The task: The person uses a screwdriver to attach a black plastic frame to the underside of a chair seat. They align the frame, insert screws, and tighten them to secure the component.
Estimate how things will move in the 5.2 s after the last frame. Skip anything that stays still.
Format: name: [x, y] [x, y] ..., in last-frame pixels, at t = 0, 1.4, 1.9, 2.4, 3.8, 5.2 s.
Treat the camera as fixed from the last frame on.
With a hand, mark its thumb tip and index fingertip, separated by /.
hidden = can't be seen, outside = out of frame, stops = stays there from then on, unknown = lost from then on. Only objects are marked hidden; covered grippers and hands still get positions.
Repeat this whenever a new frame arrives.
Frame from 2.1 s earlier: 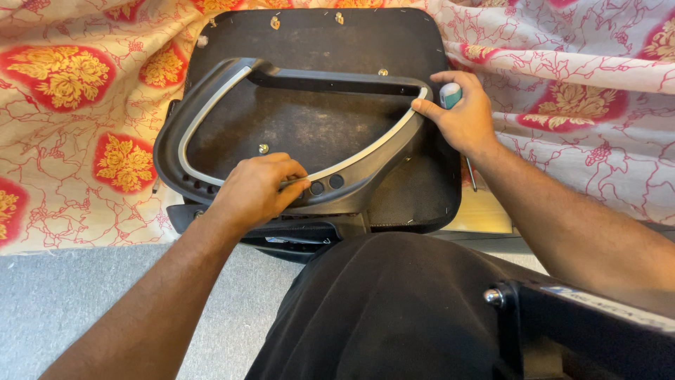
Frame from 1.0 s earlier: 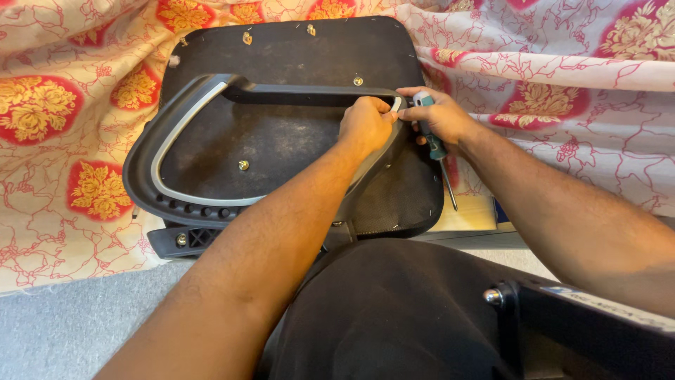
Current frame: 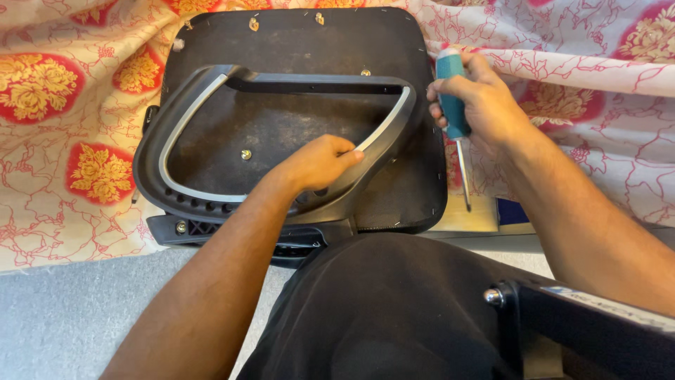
black plastic armrest frame with silver trim: [274, 146] [270, 141] [269, 139] [268, 140] [220, 162] [317, 279]
teal and white screwdriver: [457, 125] [344, 167] [337, 173] [323, 172] [386, 154] [458, 292]
left hand: [356, 157]/[352, 165] [295, 177]/[293, 181] [289, 182]/[290, 183] [291, 177]/[289, 181] [271, 247]/[246, 216] [335, 323]/[324, 305]
right hand: [438, 84]/[440, 68] [346, 176]/[338, 133] [341, 185]/[332, 146] [331, 183]/[323, 148] [372, 158]/[385, 137] [448, 295]/[452, 291]

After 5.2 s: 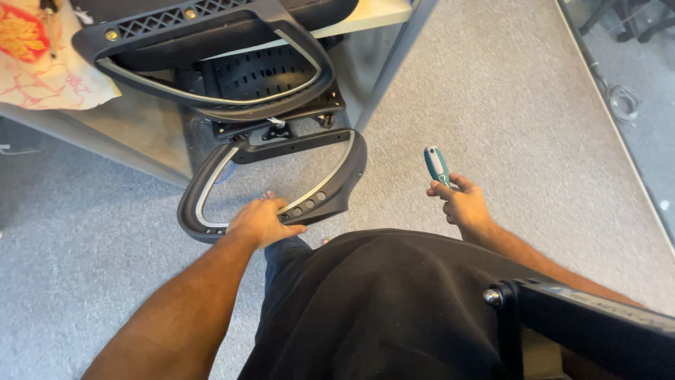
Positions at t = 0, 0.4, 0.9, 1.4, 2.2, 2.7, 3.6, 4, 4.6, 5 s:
black plastic armrest frame with silver trim: [274, 184] [266, 156] [273, 130] [276, 108] [263, 104] [277, 101] [277, 101] hidden hidden hidden
teal and white screwdriver: [444, 179] [438, 175] [435, 168] [430, 175] [433, 179] [431, 177] outside [524, 40] [518, 54] [521, 50]
small metal screw: hidden hidden hidden hidden hidden hidden [472, 115] [472, 115] [483, 132] [506, 141]
left hand: [305, 231]/[286, 210] [301, 194]/[282, 180] [308, 159]/[288, 139] [300, 120]/[290, 103] [303, 117]/[287, 95] [311, 142]/[293, 118] [358, 113]/[343, 60] [379, 133]/[372, 80] [380, 128]/[372, 72] [378, 127]/[371, 72]
right hand: [435, 185]/[436, 178] [431, 180]/[436, 172] [430, 174]/[433, 167] [425, 179]/[429, 174] [428, 183]/[434, 178] [428, 181]/[433, 175] [598, 4]/outside [494, 49]/outside [483, 68]/outside [497, 63]/outside

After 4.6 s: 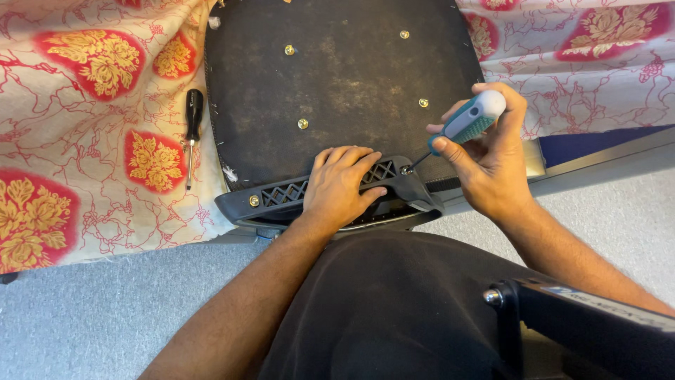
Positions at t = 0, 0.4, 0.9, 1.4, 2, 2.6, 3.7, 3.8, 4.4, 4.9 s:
teal and white screwdriver: [451, 133] [446, 130] [435, 134] [428, 152] [446, 153] [438, 144] [447, 133] [452, 137] [448, 133] [443, 130]
small metal screw: [405, 170] [409, 171] [409, 174] [409, 178] [410, 179] [409, 176] hidden hidden [432, 170] hidden
left hand: [385, 192]/[378, 154] [384, 191]/[377, 154] [384, 193]/[377, 156] [385, 194]/[379, 155] [386, 194]/[376, 156] [384, 195]/[375, 156] [442, 156]/[446, 140] [441, 159]/[439, 136] [443, 159]/[446, 129] [440, 159]/[426, 131]
right hand: [435, 144]/[478, 87] [438, 139]/[470, 83] [443, 126]/[449, 108] [432, 114]/[419, 147] [462, 112]/[445, 146] [456, 94]/[446, 137] [460, 90]/[458, 121] [461, 85]/[464, 131] [469, 79]/[442, 107] [447, 88]/[435, 109]

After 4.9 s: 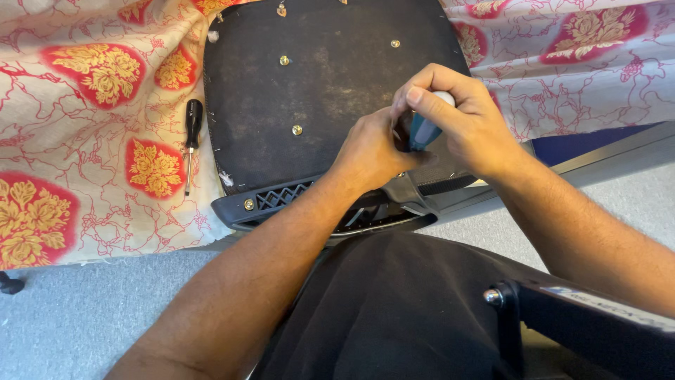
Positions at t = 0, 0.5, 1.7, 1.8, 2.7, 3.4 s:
left hand: [422, 162]/[407, 134] [423, 161]/[408, 135] [432, 156]/[413, 119] [431, 148]/[432, 117] [428, 153]/[416, 125] [425, 159]/[430, 128]
right hand: [416, 91]/[407, 112] [414, 92]/[407, 104] [413, 94]/[412, 94] [414, 94]/[413, 96] [426, 90]/[417, 87] [426, 103]/[410, 104]

